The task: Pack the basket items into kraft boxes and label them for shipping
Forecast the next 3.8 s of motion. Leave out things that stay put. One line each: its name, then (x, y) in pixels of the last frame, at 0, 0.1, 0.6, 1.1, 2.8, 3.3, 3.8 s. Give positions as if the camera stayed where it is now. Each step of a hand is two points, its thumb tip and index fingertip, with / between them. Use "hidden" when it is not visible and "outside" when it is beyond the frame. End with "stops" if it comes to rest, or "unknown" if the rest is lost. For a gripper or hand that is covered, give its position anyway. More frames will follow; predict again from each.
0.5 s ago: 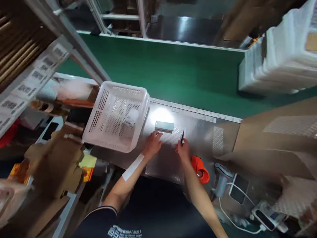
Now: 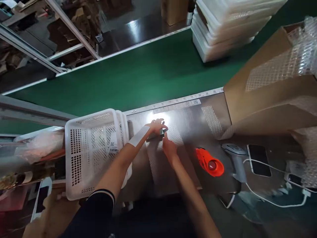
black utility knife: (164, 133) (165, 133) (165, 133) (176, 177) hidden hidden (190, 171)
bubble wrap sheet: (162, 162) (162, 162) (162, 162) (162, 162) hidden hidden (173, 187)
bubble wrap offcut: hidden hidden hidden (183, 158) outside outside hidden
right hand: (164, 140)/(165, 133) (165, 140)/(166, 133) (166, 145)/(166, 136) (177, 190)/(178, 178) outside (315, 223)/(261, 200) (185, 140)/(181, 137)

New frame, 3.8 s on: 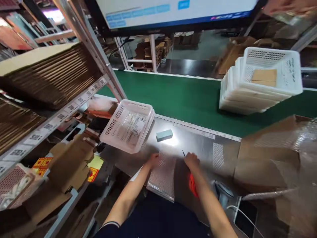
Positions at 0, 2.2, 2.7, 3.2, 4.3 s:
small teal product box: (164, 136) (164, 146) (161, 147) (165, 149) (160, 147)
black utility knife: (184, 155) (174, 158) stops
bubble wrap sheet: (162, 175) (162, 172) (165, 173) (166, 171) (160, 163)
left hand: (162, 157)/(161, 159) (164, 176)/(162, 164) (162, 178)/(161, 166) (161, 176)/(160, 166) (160, 165)/(162, 157)
right hand: (186, 155)/(185, 152) (165, 146)/(167, 142) (162, 153)/(164, 148) (166, 141)/(168, 139) (161, 152)/(160, 145)

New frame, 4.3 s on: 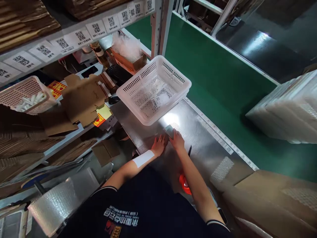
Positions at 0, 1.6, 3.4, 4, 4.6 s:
small teal product box: (170, 132) (172, 135) (163, 140) (177, 133) (173, 136)
bubble wrap sheet: (166, 147) (169, 148) (152, 146) (159, 144) (158, 148)
left hand: (163, 146)/(167, 140) (171, 138)/(173, 138) unknown
right hand: (170, 137)/(172, 130) (178, 139)/(175, 138) (165, 146)/(165, 141) (175, 142)/(174, 137) (172, 138)/(176, 133)

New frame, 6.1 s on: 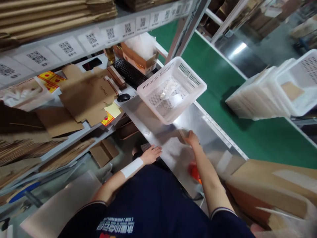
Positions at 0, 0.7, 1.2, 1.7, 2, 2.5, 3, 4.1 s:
small teal product box: (184, 136) (174, 141) (175, 138) (176, 136) (174, 136) (169, 137) (169, 137) (165, 142)
bubble wrap sheet: (169, 147) (163, 144) (164, 145) (165, 144) (164, 144) (163, 143) (160, 146) (164, 145)
left hand: (156, 160)/(162, 153) (155, 158)/(161, 152) (154, 157)/(162, 151) (155, 156)/(163, 150) (156, 156)/(164, 149) (156, 156)/(164, 149) (154, 151)/(156, 144) (164, 141)/(164, 142)
right hand: (182, 137)/(186, 134) (165, 150)/(163, 143) (174, 142)/(173, 138) (176, 138)/(181, 133) (172, 140)/(178, 135) (170, 144)/(171, 140) (168, 144)/(169, 140) unknown

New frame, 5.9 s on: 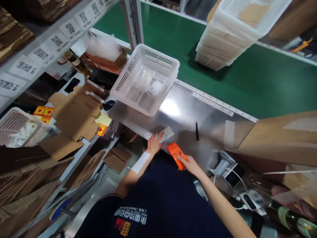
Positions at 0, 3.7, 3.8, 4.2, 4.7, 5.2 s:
small teal product box: (166, 134) hidden (174, 121) (193, 113) stops
bubble wrap sheet: (166, 134) hidden (174, 121) (193, 113) stops
orange tape dispenser: (177, 155) hidden (219, 144) stops
kraft cardboard box: hidden (97, 136) (130, 129) (175, 133) (177, 137) (175, 138)
left hand: (162, 143)/(163, 133) (51, 165)/(55, 153) (106, 142)/(104, 134) (170, 140)/(166, 137) (169, 126)/(171, 125) (164, 130)/(168, 130)
right hand: (175, 155)/(179, 161) (163, 129)/(162, 123) (174, 128)/(171, 122) (192, 118)/(189, 113) (189, 141)/(185, 130) (185, 139)/(183, 136)

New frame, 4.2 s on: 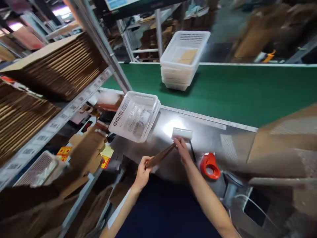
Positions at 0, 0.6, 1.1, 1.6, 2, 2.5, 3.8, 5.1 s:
orange tape dispenser: (210, 166) (210, 166) (210, 166) (210, 166) (209, 164) (167, 157) (173, 168) (188, 177)
kraft cardboard box: (161, 156) (165, 160) (167, 162) (166, 162) (168, 161) (168, 167) (168, 158) (168, 161)
left hand: (153, 164)/(152, 161) (154, 150)/(161, 149) (155, 154)/(159, 154) (157, 158)/(158, 155) (159, 155)/(160, 150) (167, 154)/(170, 153) (161, 147)/(158, 152) (163, 163)/(168, 153)
right hand: (175, 139)/(175, 135) (175, 162)/(174, 152) (177, 162)/(174, 158) (177, 167)/(175, 161) (203, 168)/(208, 173) (173, 162)/(177, 169) (175, 176)/(181, 184) (182, 180)/(190, 191)

